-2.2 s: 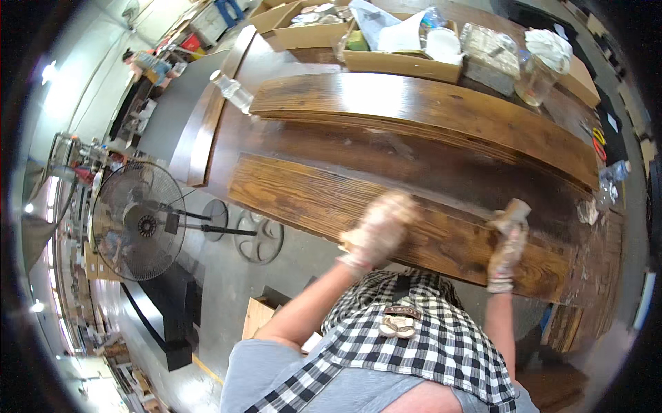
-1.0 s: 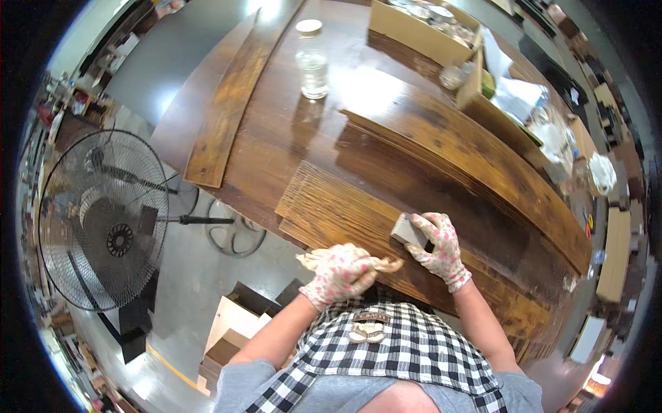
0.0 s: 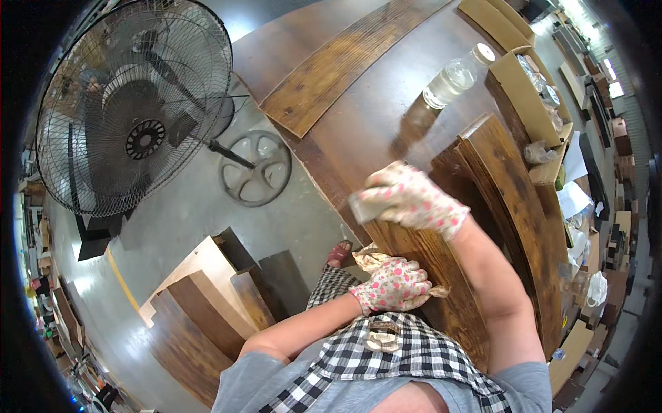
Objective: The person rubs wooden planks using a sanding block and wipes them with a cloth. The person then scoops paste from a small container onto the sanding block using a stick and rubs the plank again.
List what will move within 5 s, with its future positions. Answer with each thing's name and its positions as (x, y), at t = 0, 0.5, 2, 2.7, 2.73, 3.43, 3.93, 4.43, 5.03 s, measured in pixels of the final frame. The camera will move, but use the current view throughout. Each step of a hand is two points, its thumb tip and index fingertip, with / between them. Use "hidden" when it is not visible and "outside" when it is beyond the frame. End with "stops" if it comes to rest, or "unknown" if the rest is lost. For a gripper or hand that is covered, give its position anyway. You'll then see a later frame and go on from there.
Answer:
grey sanding block: (367, 205) (395, 168) (496, 355) (498, 361) (500, 366) (494, 379) (470, 384) (477, 388) (472, 397)
stained beige cloth: (379, 263) (373, 263) (420, 295) (470, 344) (470, 345) (474, 345) (475, 347) (471, 338) (440, 247)
long brown wooden plank: (429, 268) (429, 268) (429, 268) (429, 268) (429, 268) (429, 268) (429, 268) (429, 268) (431, 303)
left hand: (424, 299)/(421, 290) (416, 297)/(419, 289) (435, 322)/(445, 312) (452, 369)/(460, 367) (452, 369)/(461, 366) (449, 360)/(462, 361) (449, 361)/(465, 362) (458, 353)/(468, 353) (451, 252)/(463, 249)
right hand: (383, 218)/(364, 200) (404, 184)/(401, 162) (488, 354)/(496, 350) (491, 366)/(496, 361) (495, 370)/(499, 367) (485, 382)/(495, 381) (464, 385)/(475, 388) (468, 386)/(484, 392) (471, 390)/(473, 396)

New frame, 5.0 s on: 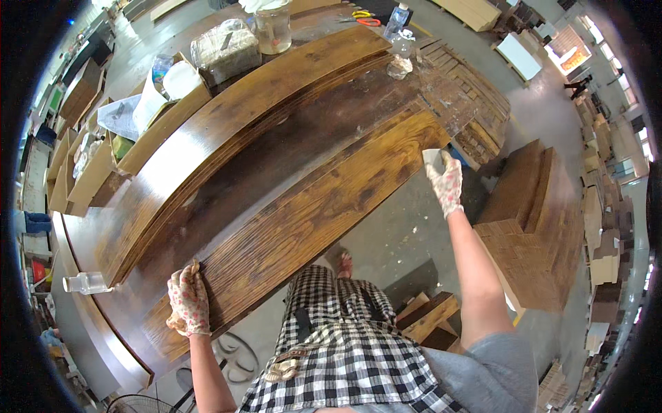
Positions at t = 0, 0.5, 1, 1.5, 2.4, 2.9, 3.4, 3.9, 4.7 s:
grey sanding block: (433, 160) (396, 183) (315, 248) (220, 330) (289, 288) (325, 264) (322, 243) (326, 230) (436, 114)
stained beige cloth: (183, 301) (180, 312) (180, 318) (149, 342) (149, 340) (151, 334) (150, 327) (176, 321) (294, 221)
long brown wooden plank: (310, 220) (303, 223) (286, 243) (275, 250) (285, 245) (294, 234) (289, 229) (296, 217) (296, 217)
left hand: (193, 279)/(187, 267) (193, 280)/(187, 272) (199, 276)/(192, 269) (158, 314)/(151, 303) (161, 314)/(154, 305) (159, 314)/(151, 305) (156, 312)/(150, 305) (171, 296)/(162, 288) (325, 203)/(320, 181)
right hand: (419, 166)/(435, 155) (380, 196)/(396, 176) (309, 264)/(316, 235) (232, 339)/(215, 318) (282, 300)/(284, 281) (301, 271)/(324, 254) (312, 253)/(333, 234) (326, 235)/(344, 217) (437, 114)/(443, 113)

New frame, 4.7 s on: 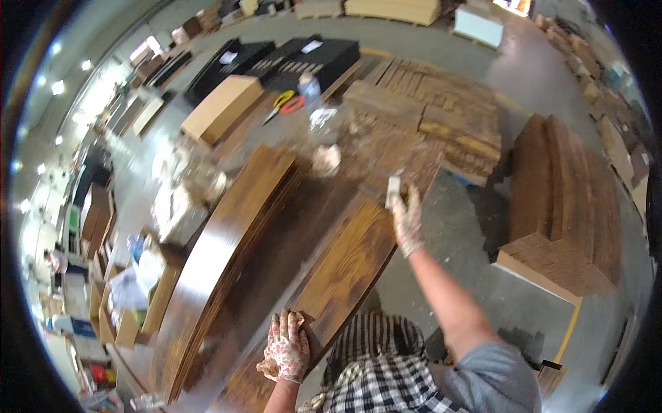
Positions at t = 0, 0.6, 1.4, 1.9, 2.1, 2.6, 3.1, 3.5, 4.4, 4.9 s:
grey sanding block: (394, 191) (373, 197) (383, 169) (398, 149) (408, 167) (321, 113) (297, 117) (261, 230) (312, 289) (330, 247)
stained beige cloth: (275, 356) (290, 342) outside outside outside outside outside (223, 396) (314, 326) (345, 280)
long brown wooden plank: (321, 301) (318, 308) (325, 332) (314, 342) (320, 350) (240, 299) (225, 283) (224, 272) stops
left hand: (300, 333)/(290, 315) (332, 325)/(330, 308) outside outside outside outside outside (188, 389)/(193, 384) (299, 302)/(302, 273) (315, 255)/(320, 243)
right hand: (392, 195)/(404, 181) (370, 206)/(392, 183) (382, 166)/(393, 154) (401, 145)/(393, 149) (417, 158)/(406, 160) (323, 108)/(318, 112) (299, 118)/(309, 112) (274, 222)/(252, 224) (333, 267)/(316, 274) (317, 125)/(314, 112)

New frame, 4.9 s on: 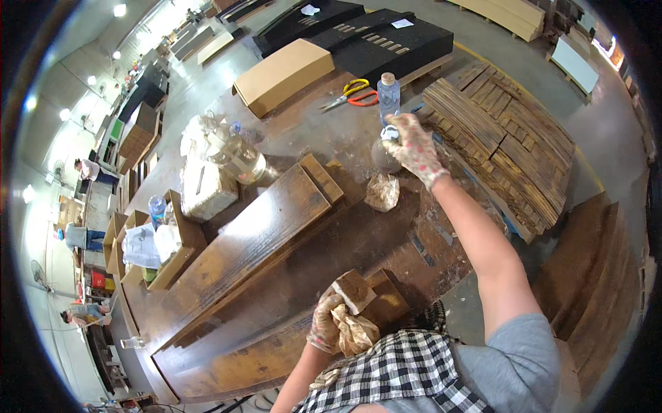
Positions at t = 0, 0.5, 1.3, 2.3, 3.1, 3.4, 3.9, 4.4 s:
grey sanding block: (354, 291) (381, 254) (405, 239) (389, 251) (401, 250) (397, 247) (399, 246) (405, 249)
stained beige cloth: (355, 330) (366, 297) (385, 277) (380, 291) (388, 290) (386, 288) (387, 289) (396, 289)
clear bottle-top cover with white handle: (387, 151) (347, 126) (341, 147) stops
small blue plastic bottle: (389, 97) (389, 97) (389, 97) (426, 152) (423, 166) (427, 160) (435, 125) (388, 104)
left hand: (335, 298)/(346, 279) (371, 259)/(375, 246) (394, 239)/(399, 243) (382, 251)/(387, 233) (384, 250)/(400, 227) (379, 248)/(396, 226) (378, 249)/(396, 229) (384, 257)/(399, 252)
right hand: (388, 142)/(389, 124) (344, 114)/(341, 106) (415, 123)/(417, 115) (434, 166)/(428, 133) (421, 172)/(425, 169) (427, 165)/(429, 164) (442, 145)/(429, 119) (384, 118)/(391, 97)

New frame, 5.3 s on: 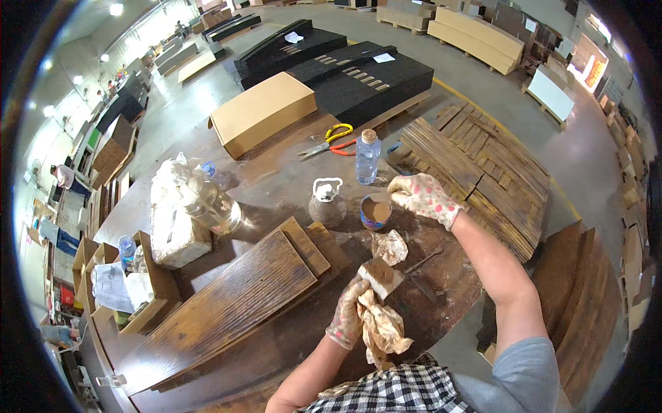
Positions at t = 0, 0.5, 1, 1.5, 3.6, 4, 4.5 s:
grey sanding block: (380, 277) (376, 245) (373, 233) (373, 229) (385, 274) (376, 274) (369, 266)
stained beige cloth: (382, 328) (389, 298) (391, 289) (394, 281) (381, 323) stops
flat wooden stick: (390, 200) (383, 202) (391, 209) (388, 227) (409, 261) (416, 248) (402, 262)
left hand: (364, 282)/(373, 272) (364, 252)/(375, 247) (358, 238)/(370, 233) (356, 234)/(371, 230) (366, 267)/(386, 266) (354, 270)/(376, 265) (348, 268)/(368, 261)
right hand: (394, 195)/(394, 191) (397, 201)/(392, 202) (401, 204)/(396, 203) (414, 235)/(405, 226) (430, 247)/(423, 246) (432, 247)/(427, 247) (417, 275)/(414, 266)

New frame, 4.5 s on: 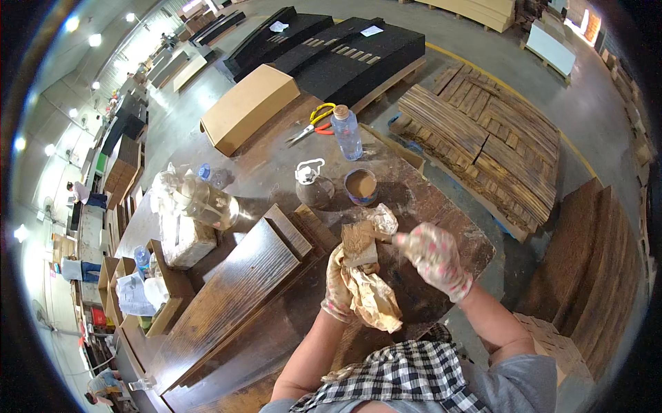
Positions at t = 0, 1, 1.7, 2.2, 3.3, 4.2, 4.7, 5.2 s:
grey sanding block: (359, 244) (363, 273) (368, 288) (374, 291) (381, 300) (413, 306) (404, 309) (386, 307)
stained beige cloth: (371, 298) (371, 322) (372, 328) (376, 332) (387, 350) (302, 361) (334, 357) (329, 359)
clear bottle-top cover with white handle: (313, 184) (313, 184) (300, 181) (357, 169) (358, 182) stops
flat wooden stick: (386, 237) (417, 173) (411, 183) stops
left hand: (337, 248)/(357, 239) (342, 275)/(361, 270) (347, 288)/(369, 284) (352, 291)/(371, 290) (368, 314)/(373, 288) (300, 368)/(287, 352) (329, 364)/(322, 344) (321, 365)/(314, 346)
right hand: (404, 251)/(398, 241) (417, 203)/(414, 177) (302, 165)/(296, 155) (349, 157)/(341, 144) (402, 288)/(391, 289) (413, 312)/(417, 290) (400, 318)/(407, 299) (385, 317)/(385, 296)

